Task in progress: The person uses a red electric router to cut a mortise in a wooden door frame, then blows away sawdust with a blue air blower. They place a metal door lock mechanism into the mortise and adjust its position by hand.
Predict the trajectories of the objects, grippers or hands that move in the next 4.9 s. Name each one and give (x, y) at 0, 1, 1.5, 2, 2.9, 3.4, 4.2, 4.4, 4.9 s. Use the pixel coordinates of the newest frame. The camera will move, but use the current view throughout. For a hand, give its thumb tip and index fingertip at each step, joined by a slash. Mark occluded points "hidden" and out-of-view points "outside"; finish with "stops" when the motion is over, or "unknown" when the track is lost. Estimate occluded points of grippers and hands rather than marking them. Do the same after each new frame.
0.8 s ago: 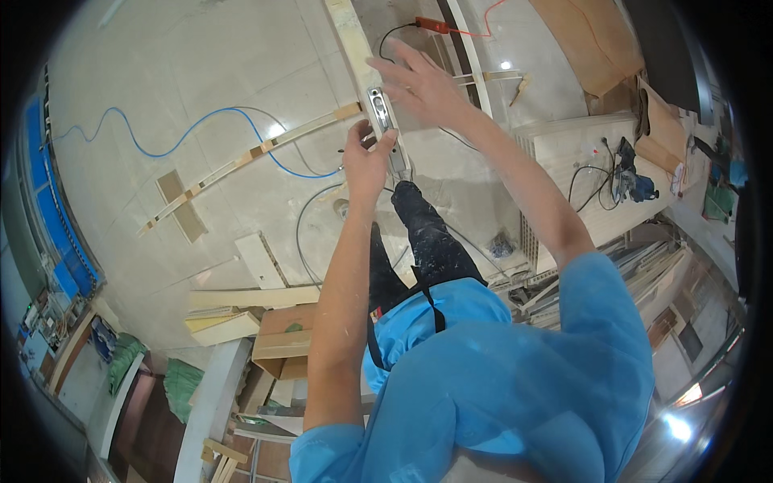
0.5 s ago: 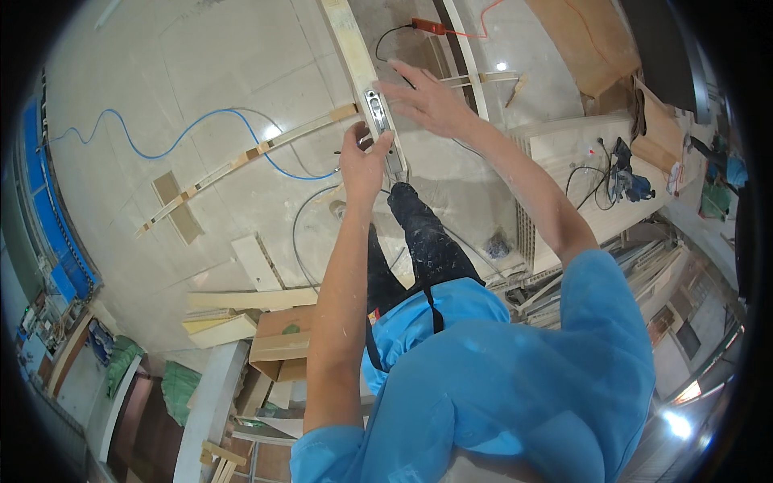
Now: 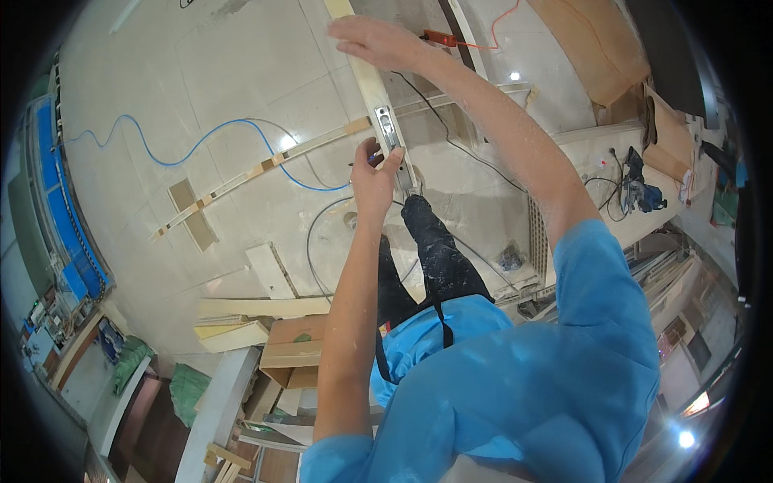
metal door lock mechanism: (391, 142) (392, 142) (400, 160) (392, 143) stops
right hand: (341, 48)/(330, 31) (382, 106)/(362, 85) (385, 135)/(370, 107) (393, 109)/(379, 86) (395, 129)/(373, 108) (382, 107)/(358, 79) (383, 122)/(356, 93) (397, 147)/(369, 113) (407, 132)/(386, 93)

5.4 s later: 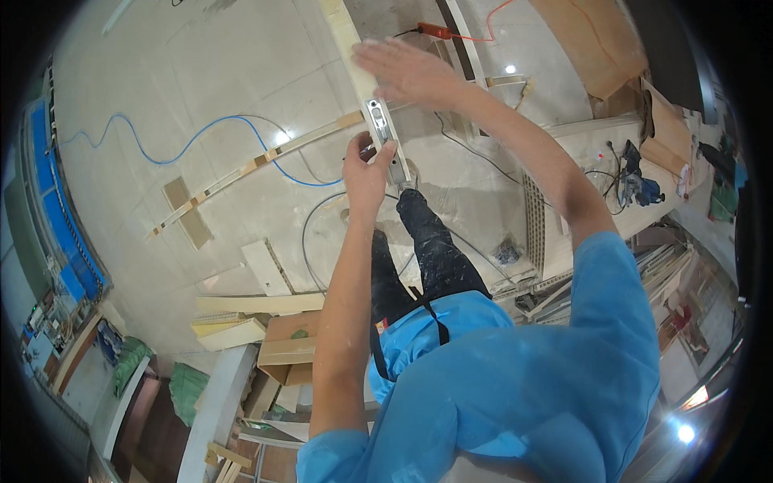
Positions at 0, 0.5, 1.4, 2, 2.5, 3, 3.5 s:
left hand: (390, 144)/(370, 136) (390, 145)/(369, 137) (391, 144)/(370, 135) (389, 143)/(371, 134) (386, 144)/(369, 136) (322, 150)/(327, 146) (417, 225)/(428, 254)
right hand: (377, 94)/(355, 60) (383, 126)/(356, 98) (405, 173)/(380, 139) (401, 163)/(383, 128) (422, 154)/(414, 123) (519, 213)/(534, 196) (397, 290)/(420, 275)

